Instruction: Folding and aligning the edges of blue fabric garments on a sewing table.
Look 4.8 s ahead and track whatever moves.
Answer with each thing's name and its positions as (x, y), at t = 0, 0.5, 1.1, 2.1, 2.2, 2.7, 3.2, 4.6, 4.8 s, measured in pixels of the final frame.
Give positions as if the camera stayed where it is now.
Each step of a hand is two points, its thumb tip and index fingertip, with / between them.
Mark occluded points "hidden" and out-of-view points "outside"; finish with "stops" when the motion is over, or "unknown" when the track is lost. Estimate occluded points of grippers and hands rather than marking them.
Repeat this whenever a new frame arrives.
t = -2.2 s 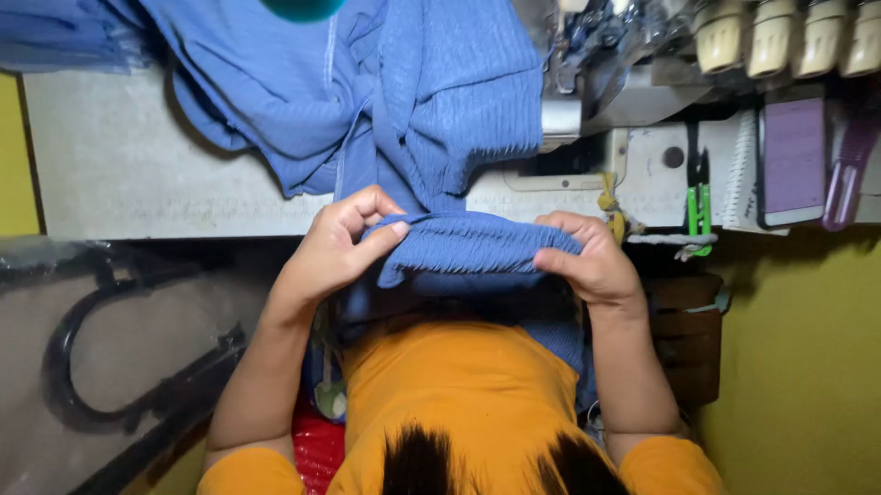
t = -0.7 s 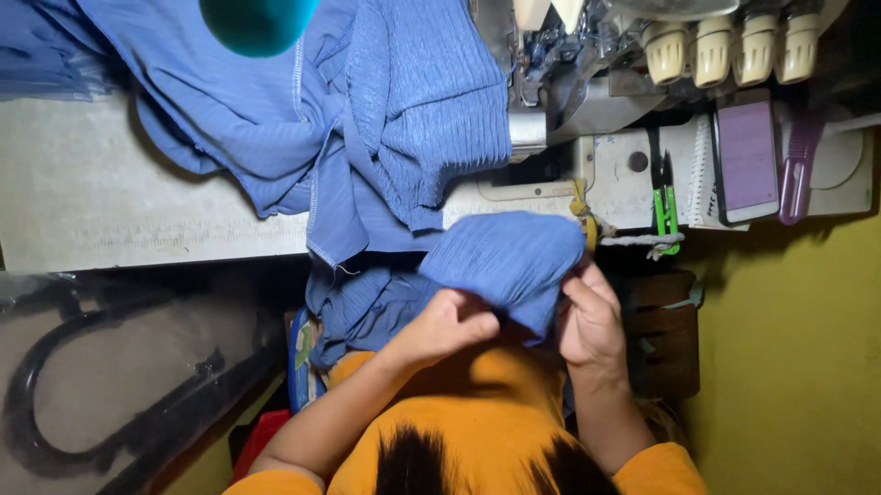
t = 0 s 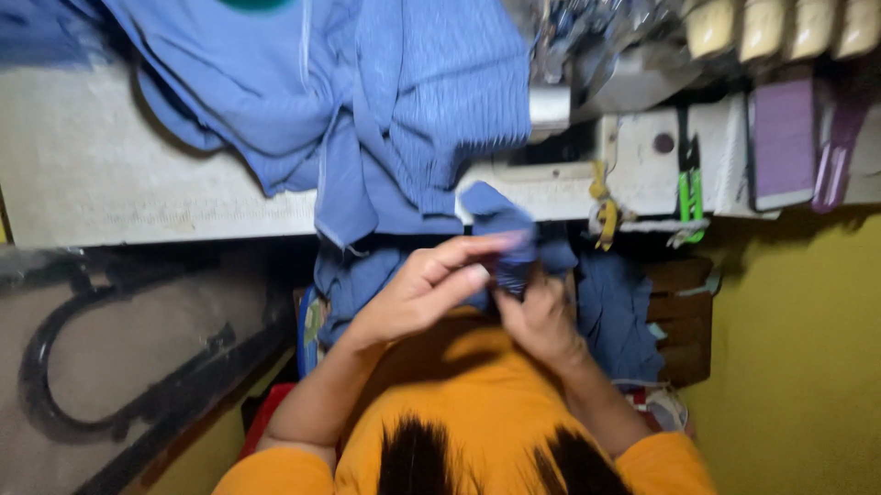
long blue fabric strip: (507, 241) (467, 275) (478, 263) (423, 210) (416, 212) (456, 286) (538, 295) (431, 136) (445, 131)
left hand: (483, 271)/(514, 241) (443, 306)/(428, 283) (478, 314)/(488, 273) (262, 215)/(258, 226) (238, 210)/(239, 218) (358, 298)/(365, 280) (496, 351)/(497, 345) (218, 61)/(148, 103) (288, 9)/(278, 29)
right hand: (501, 290)/(519, 259) (490, 307)/(492, 285) (527, 228)/(457, 232) (601, 127)/(591, 170) (604, 132)/(598, 180) (544, 257)/(546, 242) (593, 293)/(598, 307) (586, 219)/(599, 204) (595, 181)/(602, 125)

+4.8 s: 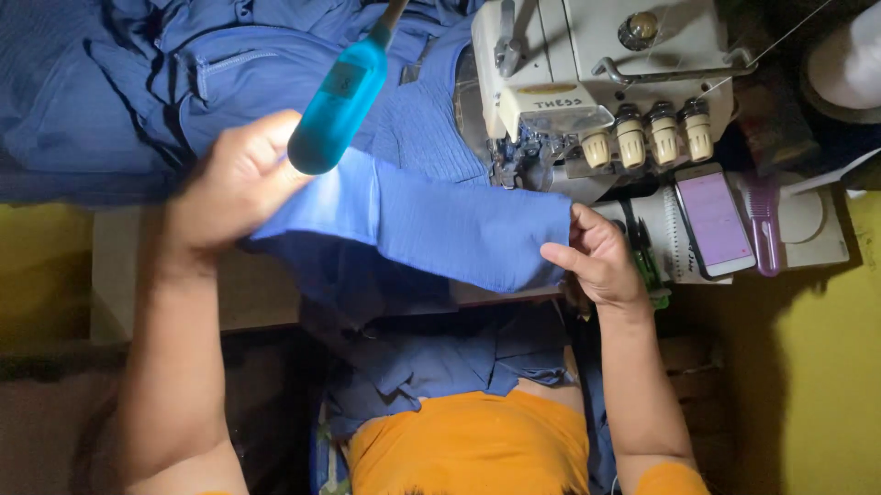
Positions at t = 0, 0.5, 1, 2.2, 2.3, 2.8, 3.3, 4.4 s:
blue ribbed garment: (413, 131) (413, 131) (413, 131) (404, 169) (403, 169) (399, 161) (408, 139) (414, 142)
long blue fabric strip: (427, 220) (403, 198) (371, 196) (290, 200) (290, 200) (299, 247) (313, 291) (313, 291)
left hand: (327, 156)/(321, 167) (278, 152)/(274, 148) (503, 193)/(479, 167) (456, 244)/(476, 229) (455, 244)/(475, 229) (429, 230)/(452, 219) (431, 181)/(452, 176) (474, 196)/(478, 188)
right hand: (545, 249)/(544, 210) (519, 235)/(518, 192) (517, 255)/(519, 210) (497, 223)/(481, 238) (504, 225)/(486, 244) (491, 198)/(491, 201) (483, 164)/(487, 160) (500, 179)/(484, 166)

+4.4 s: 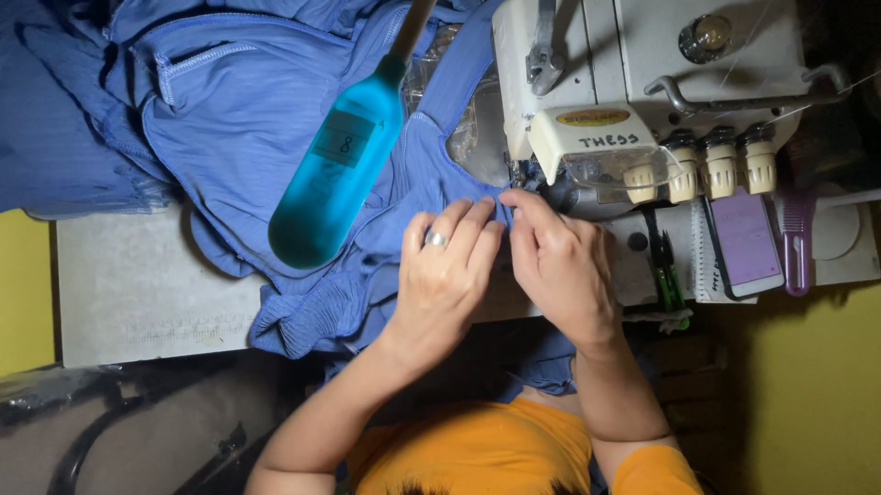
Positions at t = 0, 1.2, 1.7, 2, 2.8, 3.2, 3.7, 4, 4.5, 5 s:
blue ribbed garment: (427, 193) (453, 204) (458, 212) (460, 212) (456, 210) (464, 181) (459, 213) (462, 229) (463, 227) (467, 212)
left hand: (493, 237)/(498, 228) (512, 314)/(536, 297) (526, 316)/(525, 298) (522, 316)/(520, 307) (515, 307)/(500, 309) (541, 282)/(487, 253) (501, 299)/(495, 302) (517, 327)/(543, 307) (524, 343)/(530, 338) (515, 341)/(515, 322)
right hand: (521, 211)/(503, 196) (575, 259)/(523, 257) (592, 270)/(513, 277) (505, 326)/(515, 287) (526, 296)/(515, 302) (526, 304)/(512, 303) (526, 298)/(514, 309) (516, 316)/(523, 318) (539, 300)/(517, 306) (530, 306)/(516, 312)

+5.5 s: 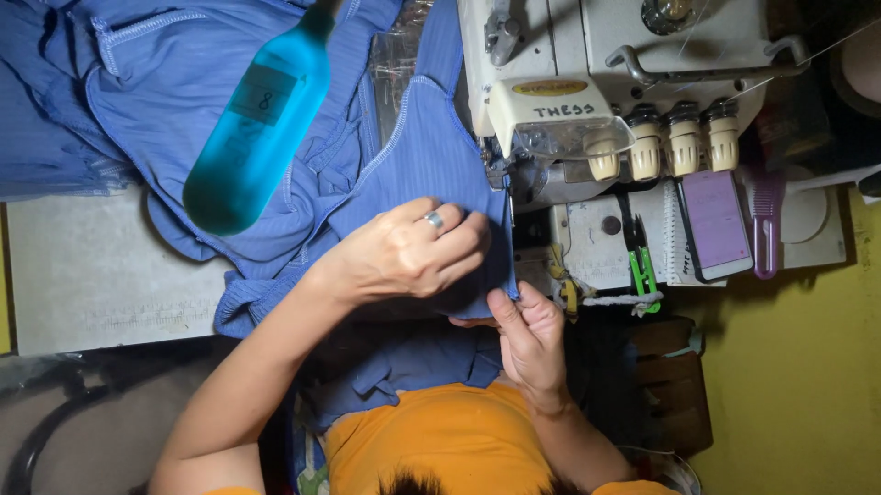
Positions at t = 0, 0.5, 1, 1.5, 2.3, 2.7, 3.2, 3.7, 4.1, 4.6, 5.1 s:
blue ribbed garment: (427, 172) (399, 123) (399, 154) (378, 127) (353, 195) (395, 246) (399, 242) (437, 250) (437, 226) (436, 257) (430, 244)
left hand: (477, 253)/(480, 242) (470, 174)/(467, 176) (479, 255)/(490, 221) (442, 220)/(463, 186) (462, 216)/(448, 199) (484, 275)/(489, 202) (482, 253)/(500, 187) (432, 373)/(418, 339) (206, 367)/(223, 366) (446, 435)/(419, 394) (252, 403)/(271, 382)
right hand: (497, 291)/(481, 292) (498, 233)/(490, 264) (496, 218)/(488, 247) (497, 207)/(507, 262) (432, 290)/(436, 291) (476, 345)/(495, 367) (473, 326)/(482, 344) (470, 328)/(459, 325) (481, 345)/(480, 328) (459, 388)/(460, 386) (806, 348)/(818, 354)

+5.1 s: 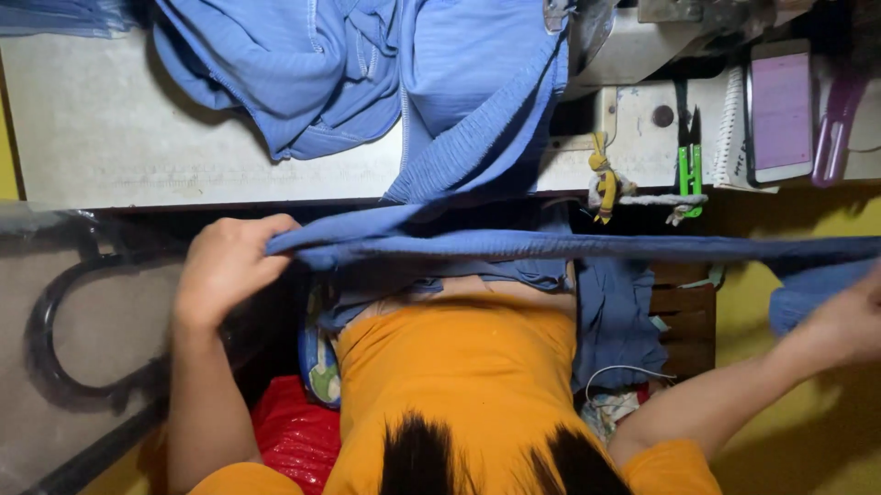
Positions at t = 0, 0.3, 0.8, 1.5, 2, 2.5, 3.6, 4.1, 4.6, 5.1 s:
blue ribbed garment: (475, 110) (479, 95) (497, 69) (490, 65) (490, 53) (504, 81) (494, 63) (508, 41) (531, 74) (495, 74)
left hand: (282, 259)/(301, 242) (260, 234)/(275, 231) (427, 301)/(418, 275) (271, 131)/(267, 140) (502, 161)/(526, 151) (383, 259)/(434, 234) (524, 141)/(489, 118) (486, 135)/(495, 117) (479, 17)/outside outside
right hand: (863, 251)/(873, 259) (808, 231)/(816, 257) (434, 307)/(459, 232) (624, 181)/(613, 178) (577, 171)/(561, 169) (621, 203)/(610, 212) outside (564, 164)/(543, 130) (495, 116)/(495, 76) (469, 192)/(485, 147)

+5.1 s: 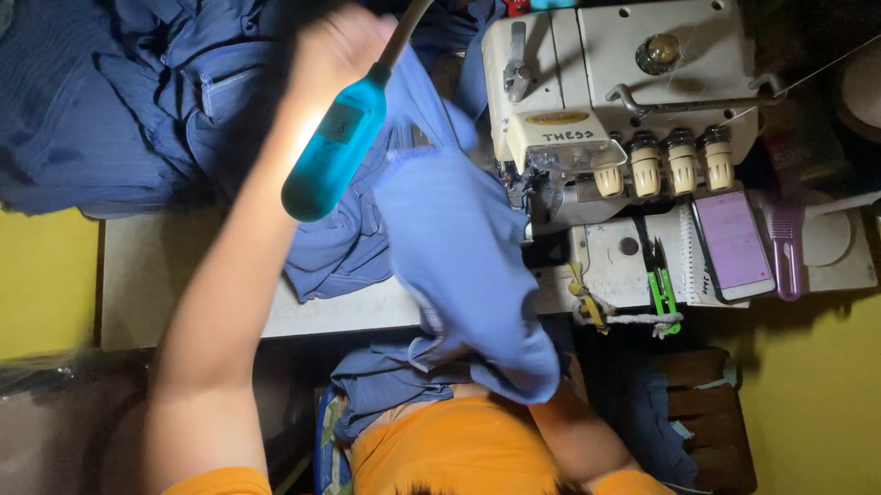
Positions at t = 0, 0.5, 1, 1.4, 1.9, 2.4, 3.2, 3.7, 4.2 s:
blue ribbed garment: (461, 261) (465, 240) (455, 245) (456, 243) (466, 271) (456, 251) (469, 259) (473, 253) (470, 209)
left hand: (390, 29)/(370, 50) (477, 307)/(456, 292) (426, 304)/(432, 306) (434, 315)/(439, 312) (523, 367)/(526, 349) (437, 329)/(446, 315) (504, 340)/(518, 323) (533, 363)/(527, 341) (513, 308)/(524, 284)
right hand: (452, 342)/(463, 302) (493, 372)/(492, 382) (485, 307)/(514, 271) (476, 289)/(512, 292) (459, 359)/(465, 361) (470, 310)/(489, 296) (497, 363)/(495, 351) (530, 344)/(506, 333) (522, 283)/(501, 283)

